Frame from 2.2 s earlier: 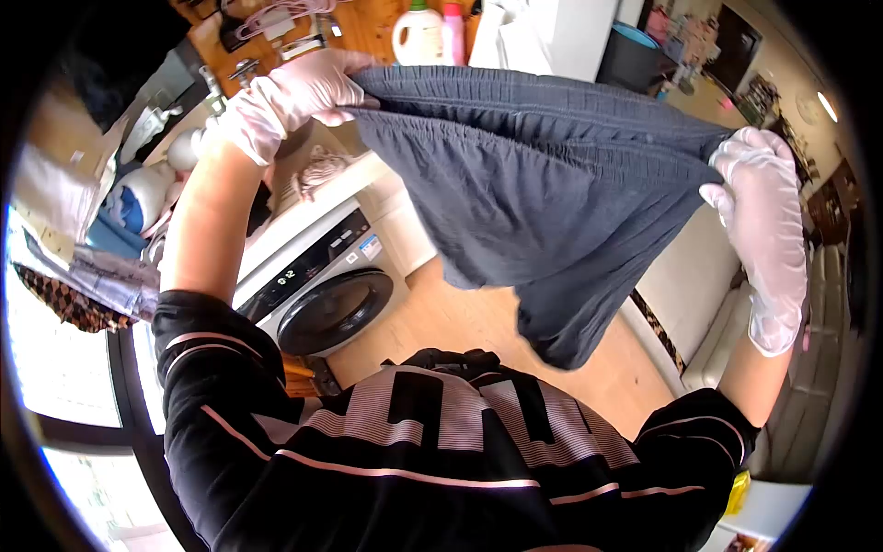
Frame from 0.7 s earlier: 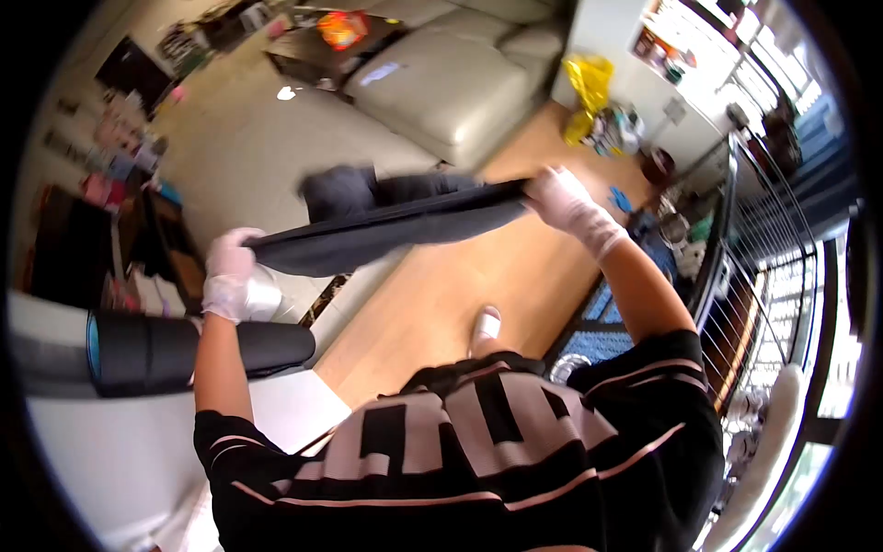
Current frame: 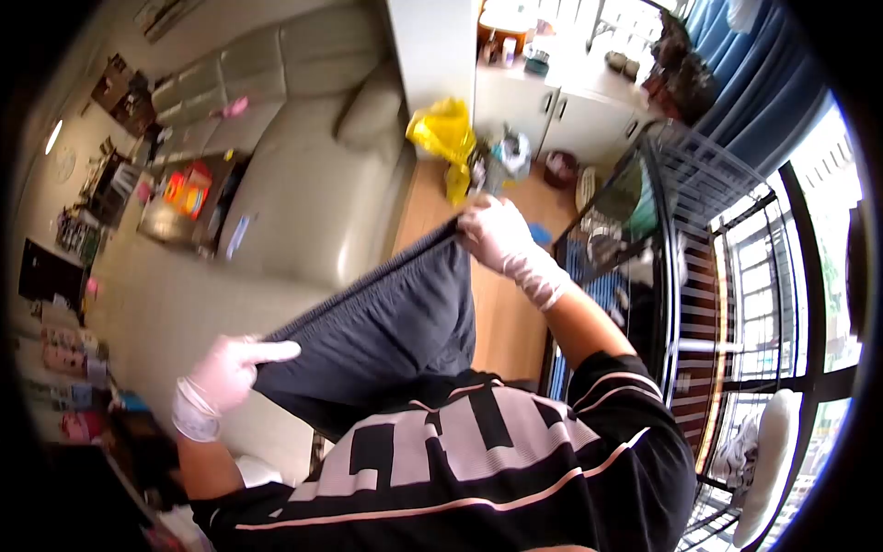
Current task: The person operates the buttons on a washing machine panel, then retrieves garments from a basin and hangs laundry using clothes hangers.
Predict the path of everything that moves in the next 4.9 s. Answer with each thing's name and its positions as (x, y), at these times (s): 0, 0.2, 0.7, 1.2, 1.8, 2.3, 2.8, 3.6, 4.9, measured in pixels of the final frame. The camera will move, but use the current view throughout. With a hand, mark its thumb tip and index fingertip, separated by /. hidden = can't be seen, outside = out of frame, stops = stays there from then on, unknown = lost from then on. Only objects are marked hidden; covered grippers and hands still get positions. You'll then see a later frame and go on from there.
dark gray shorts: (386, 328) (382, 209) (409, 36) (418, 14) (429, 17) (413, 19) (421, 14) (422, 10) outside
pink hanger: hidden hidden hidden hidden hidden hidden outside outside (263, 360)
blue wire hanger: hidden hidden hidden hidden hidden hidden hidden outside (289, 339)
white wire hanger: hidden hidden hidden hidden hidden hidden hidden outside (285, 317)
left hand: (250, 366)/(292, 348) (268, 217)/(309, 191) (359, 27)/(370, 16) outside (381, 0)/outside (375, 4)/(367, 1) outside outside outside
right hand: (464, 242)/(467, 232) (481, 160)/(483, 154) (496, 8)/(493, 9) outside outside outside outside outside (265, 343)/(261, 355)

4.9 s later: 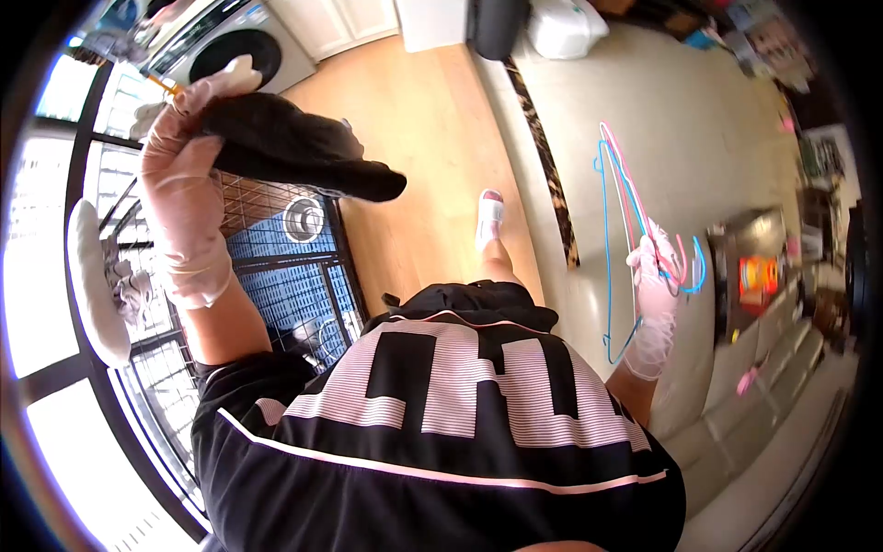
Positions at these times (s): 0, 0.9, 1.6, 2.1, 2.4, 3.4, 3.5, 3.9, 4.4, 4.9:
dark gray shorts: (292, 145) (235, 35) (174, 21) (171, 27) (165, 31) (153, 49) (152, 47) (137, 27) (144, 31) (146, 29)
pink hanger: (640, 221) outside outside outside outside outside outside outside outside (125, 2)
blue wire hanger: (621, 248) outside outside outside outside outside stops
white wire hanger: (635, 276) outside hidden hidden hidden outside stops
left hand: (213, 138)/(211, 87) outside (142, 9)/(141, 1) (134, 19)/(134, 13) (130, 23)/(130, 18) (119, 37)/(119, 34) (118, 33)/(119, 30) unknown
right hand: (646, 243)/(644, 224) outside outside outside outside outside outside unknown

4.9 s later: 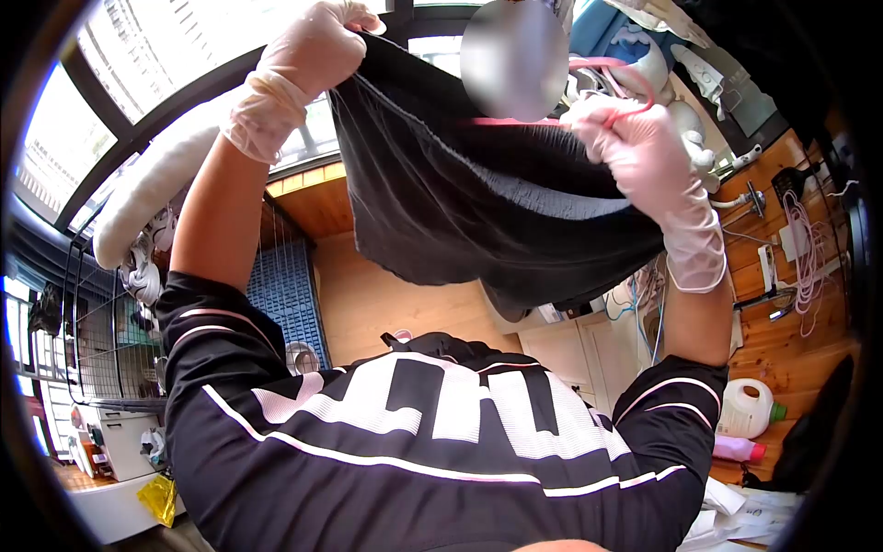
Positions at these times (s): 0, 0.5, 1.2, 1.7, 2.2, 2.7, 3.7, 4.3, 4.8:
dark gray shorts: (483, 200) (544, 193) (536, 194) (661, 185) hidden hidden hidden hidden hidden
pink hanger: (566, 121) (621, 91) (636, 136) (720, 36) hidden hidden hidden hidden hidden
blue wire hanger: (642, 317) (642, 317) (642, 317) (642, 317) (642, 317) hidden (764, 400) stops
black T-shirt: (623, 158) (623, 158) (623, 158) (623, 158) (623, 158) (623, 158) (623, 158) (622, 144) (690, 90)
left hand: (339, 39)/(372, 22) (469, 87)/(478, 60) (502, 56)/(525, 49) outside (784, 233)/(791, 236) (782, 195)/(779, 197) (638, 162)/(634, 171) (453, 200)/(458, 208) (505, 165)/(510, 140)
right hand: (579, 128)/(575, 130) (628, 67)/(625, 72) (723, 188)/(712, 181) (823, 329)/(823, 302) unknown

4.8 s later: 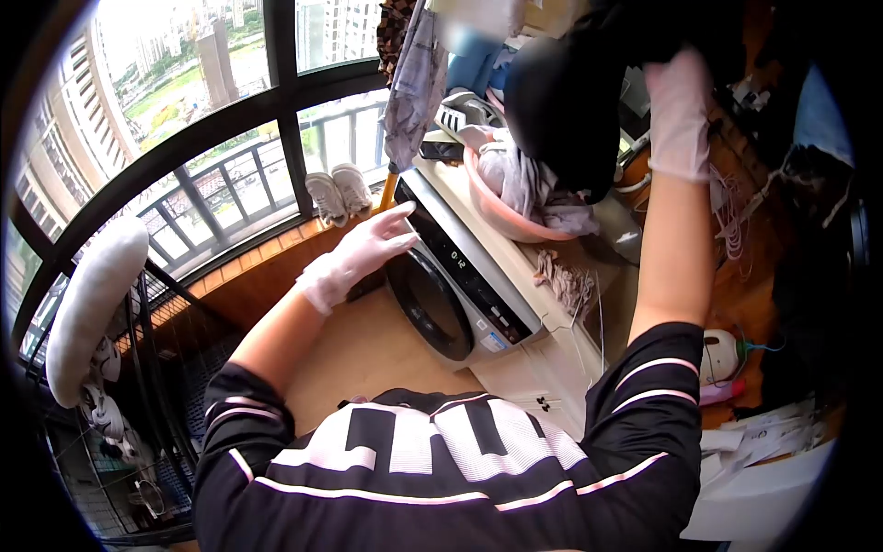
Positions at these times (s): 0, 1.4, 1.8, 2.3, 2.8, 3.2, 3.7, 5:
black T-shirt: (579, 103) (264, 219) (293, 250) (288, 270) (284, 289) (282, 266) (335, 311) (338, 289)
left hand: (414, 239)/(413, 209) (184, 151)/(203, 134) (141, 229)/(154, 215) unknown
right hand: (642, 51)/(661, 40) (491, 139)/(479, 130) (431, 72)/(415, 58) unknown

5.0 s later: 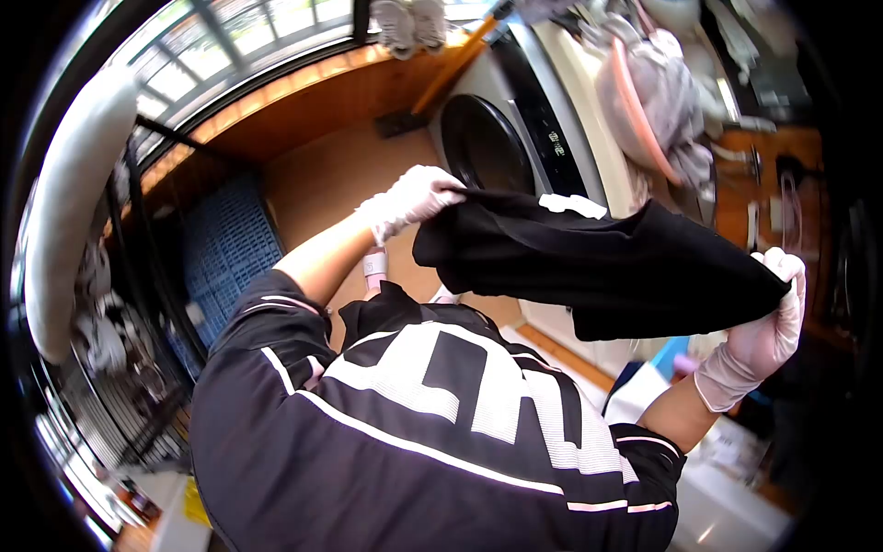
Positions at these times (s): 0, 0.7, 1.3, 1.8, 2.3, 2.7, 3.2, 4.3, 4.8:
white wire hanger: (645, 248) (645, 248) (645, 248) (645, 248) (645, 248) (645, 248) hidden (641, 255) (670, 303)
black T-shirt: (607, 262) (652, 478) (558, 530) (532, 532) (479, 550) (504, 551) (487, 524) (658, 447) (666, 371)
left hand: (459, 199)/(462, 190) (726, 420)/(727, 402) (618, 474)/(620, 467) (612, 512)/(618, 507) (559, 530)/(560, 522) (582, 550)/(582, 542) (560, 508)/(564, 504) (680, 442)/(664, 426) (722, 336)/(712, 310)
right hand: (788, 285)/(777, 275) (645, 534)/(647, 527) outside outside outside outside outside (648, 312)/(667, 301) (705, 352)/(706, 341)

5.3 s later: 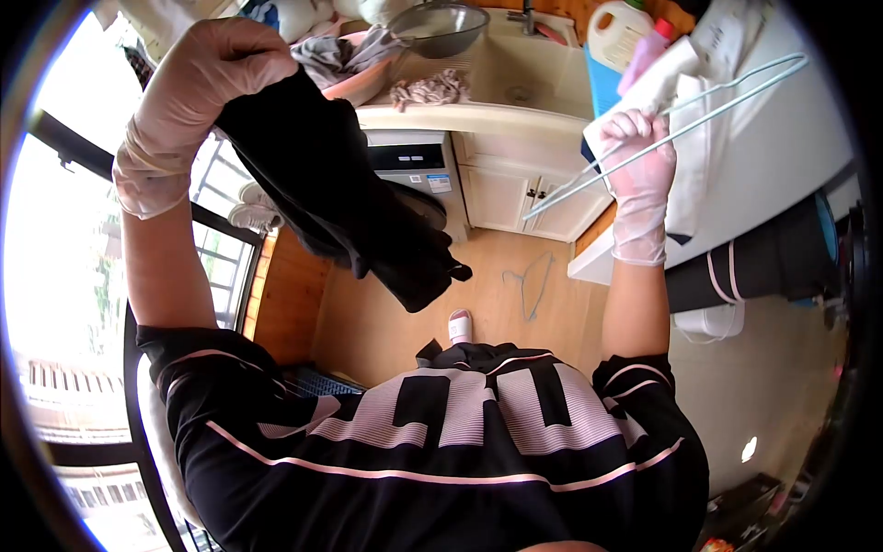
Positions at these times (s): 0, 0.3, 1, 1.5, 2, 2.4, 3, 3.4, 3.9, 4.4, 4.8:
white wire hanger: (662, 135) (628, 131) (481, 175) (577, 143) (647, 133) (667, 200) (734, 106) (639, 52) outside outside hidden
black T-shirt: (338, 186) (438, 237) (547, 249) (500, 226) (443, 219) (463, 255) (525, 259) (587, 259) (603, 225) (768, 299) (800, 136)
left hand: (293, 77)/(275, 68) (340, 70)/(334, 43) unknown
right hand: (659, 112)/(650, 113) (719, 120)/(712, 118) (617, 212)/(596, 213) (683, 243)/(671, 242) (745, 240)/(738, 228) (732, 252)/(719, 251) (828, 149)/(810, 133) unknown

